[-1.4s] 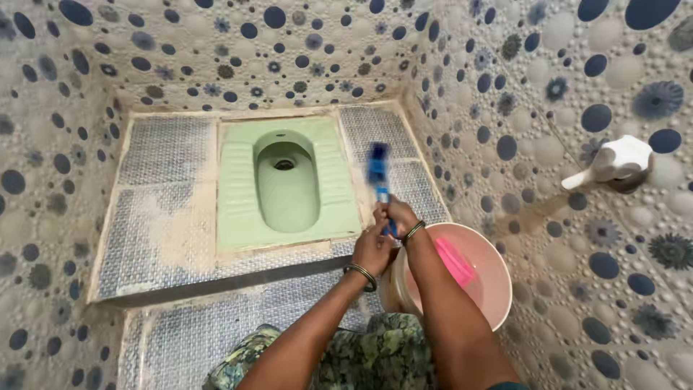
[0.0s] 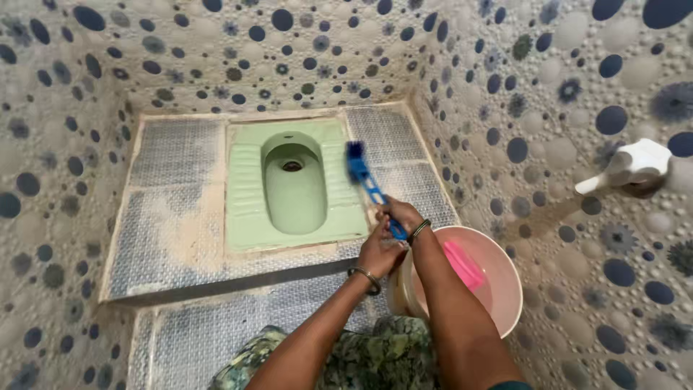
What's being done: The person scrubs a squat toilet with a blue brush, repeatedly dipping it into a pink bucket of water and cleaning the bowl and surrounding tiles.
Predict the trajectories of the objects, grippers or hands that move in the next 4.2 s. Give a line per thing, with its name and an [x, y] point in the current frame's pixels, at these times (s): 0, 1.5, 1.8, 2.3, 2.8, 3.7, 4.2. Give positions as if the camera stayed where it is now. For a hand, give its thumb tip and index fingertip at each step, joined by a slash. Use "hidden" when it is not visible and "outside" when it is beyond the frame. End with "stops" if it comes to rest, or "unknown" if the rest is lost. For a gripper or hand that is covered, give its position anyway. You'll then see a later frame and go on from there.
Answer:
blue toilet brush: [371, 188] [233, 205] [244, 175] [293, 153] [391, 155] [395, 166] [394, 145]
left hand: [403, 246]/[388, 217] [267, 231]/[233, 212] [286, 225]/[267, 203] [312, 221]/[297, 197] [331, 233]/[321, 209] stops
right hand: [382, 201]/[381, 204] [245, 238]/[249, 213] [268, 216]/[274, 194] [303, 177]/[303, 152] [387, 179]/[393, 156] [405, 200]/[410, 173] [387, 171]/[396, 150]

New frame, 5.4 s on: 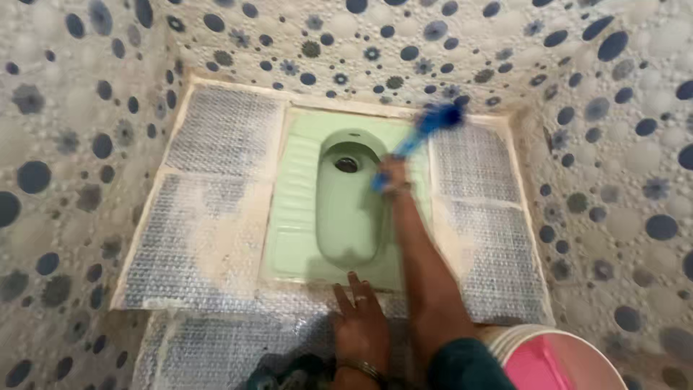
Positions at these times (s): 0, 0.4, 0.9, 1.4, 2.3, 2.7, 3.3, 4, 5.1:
blue toilet brush: [412, 144] [389, 150] [347, 148] [282, 121] [528, 225] [488, 185] [494, 242] [433, 276] [447, 281]
left hand: [373, 316]/[361, 284] [365, 324]/[353, 290] [356, 324]/[339, 301] [366, 329]/[346, 299] [377, 330]/[363, 298] [381, 321]/[368, 299] [386, 323]/[373, 298] [461, 348]/[460, 345] [454, 341]/[458, 350]
right hand: [386, 161]/[394, 157] [372, 170]/[384, 162] [326, 176]/[329, 175] [326, 151]/[304, 123] [558, 282]/[550, 244] [481, 225]/[498, 191] [490, 283]/[502, 247] [412, 310]/[433, 294] [423, 308]/[427, 288]

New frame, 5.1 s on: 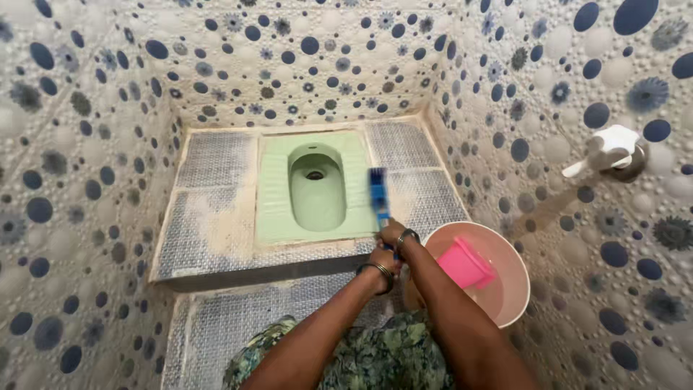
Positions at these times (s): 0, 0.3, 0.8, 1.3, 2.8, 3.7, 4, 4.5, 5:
blue toilet brush: [382, 213] [367, 222] [385, 233] [387, 244] [302, 244] [292, 209] [275, 208] [274, 195] [290, 171]
left hand: [394, 250]/[396, 254] [393, 251]/[404, 262] [413, 263]/[425, 276] [414, 268]/[413, 262] [352, 272]/[348, 275] [320, 241]/[320, 249] [309, 234]/[313, 243] [274, 200]/[281, 213] [310, 202]/[295, 194]
right hand: [372, 237]/[377, 230] [374, 247]/[374, 235] [390, 255]/[395, 246] [387, 254]/[389, 257] [321, 270]/[319, 243] [297, 235]/[306, 216] [286, 236]/[293, 216] [291, 222]/[299, 207] [287, 186]/[290, 178]

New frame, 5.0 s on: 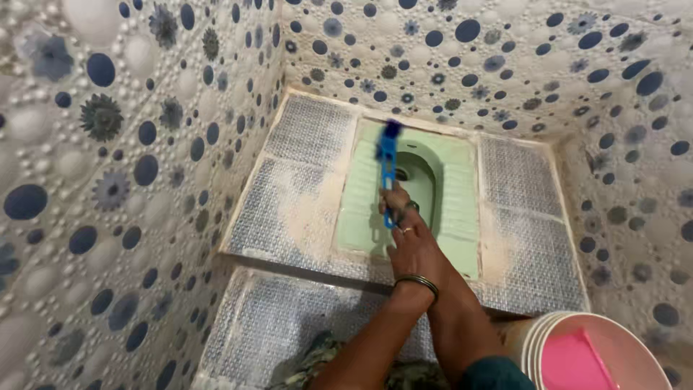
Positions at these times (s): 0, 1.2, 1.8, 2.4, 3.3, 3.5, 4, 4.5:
blue toilet brush: [388, 173] [379, 145] [395, 145] [413, 156] [408, 158] [469, 165] [500, 223] [486, 239]
left hand: [427, 238]/[410, 220] [425, 246]/[415, 225] [427, 246]/[416, 228] [433, 257]/[422, 237] [439, 259]/[428, 241] [441, 259]/[430, 242] [450, 273]/[439, 249] [471, 310]/[466, 300]
right hand: [379, 190]/[384, 180] [385, 172]/[387, 164] [415, 181]/[412, 158] [439, 178]/[429, 156] [429, 178]/[418, 160] [496, 194]/[489, 172] [513, 256]/[511, 226] [488, 270]/[498, 243]

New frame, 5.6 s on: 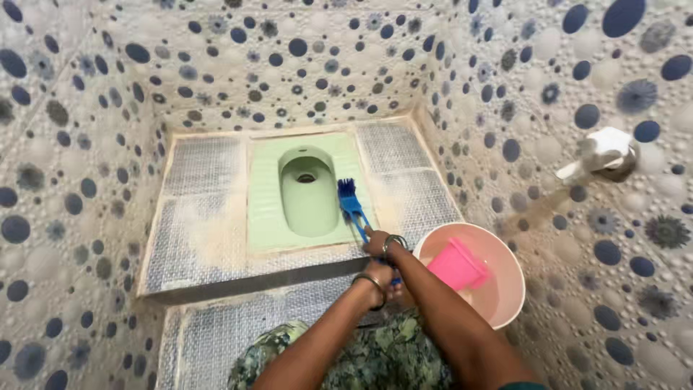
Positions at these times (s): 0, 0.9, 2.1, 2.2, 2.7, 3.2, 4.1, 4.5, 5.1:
blue toilet brush: [362, 227] [370, 202] [396, 203] [378, 212] [379, 232] [366, 231] [363, 215] [339, 220] [284, 247]
left hand: [396, 264]/[398, 267] [386, 248]/[382, 249] [402, 247]/[393, 247] [403, 254]/[388, 250] [402, 271]/[393, 273] [404, 267]/[392, 259] [398, 255]/[381, 246] [382, 257]/[367, 251] [349, 267]/[337, 270]
right hand: [360, 240]/[370, 224] [363, 220]/[371, 206] [381, 220]/[395, 207] [371, 231]/[380, 214] [373, 251]/[380, 251] [364, 249]/[368, 231] [362, 236]/[370, 218] [343, 240]/[348, 221] [303, 267]/[296, 238]

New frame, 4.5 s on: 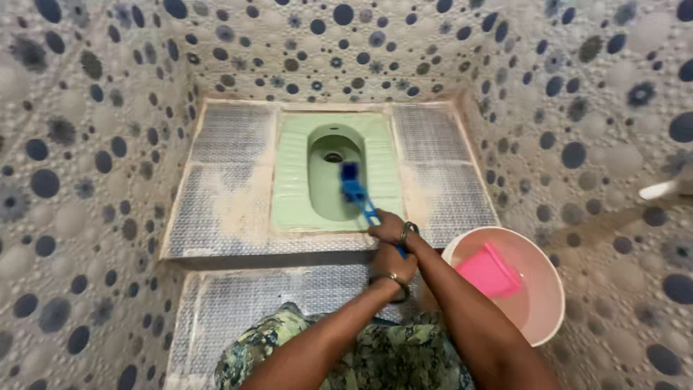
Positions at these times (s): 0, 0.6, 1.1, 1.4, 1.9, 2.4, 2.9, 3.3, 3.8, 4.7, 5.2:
blue toilet brush: [368, 210] [308, 232] [321, 219] [314, 229] [315, 212] [332, 213] [320, 206] [319, 179] [328, 189] [328, 165] [393, 207]
left hand: [411, 255]/[395, 246] [375, 260]/[361, 262] [374, 258]/[351, 258] [378, 263]/[367, 260] [365, 254]/[350, 252] [366, 249]/[367, 244] [353, 243]/[347, 243] [351, 232]/[343, 231] [351, 223]/[343, 222] [345, 212]/[340, 216] [360, 221]/[358, 223]
right hand: [369, 231]/[376, 211] [326, 254]/[320, 223] [334, 242]/[332, 218] [332, 252]/[328, 222] [326, 241]/[330, 213] [340, 238]/[347, 225] [324, 235]/[331, 210] [322, 217]/[328, 192] [339, 225]/[341, 196] [349, 200]/[349, 167] [430, 239]/[429, 200]

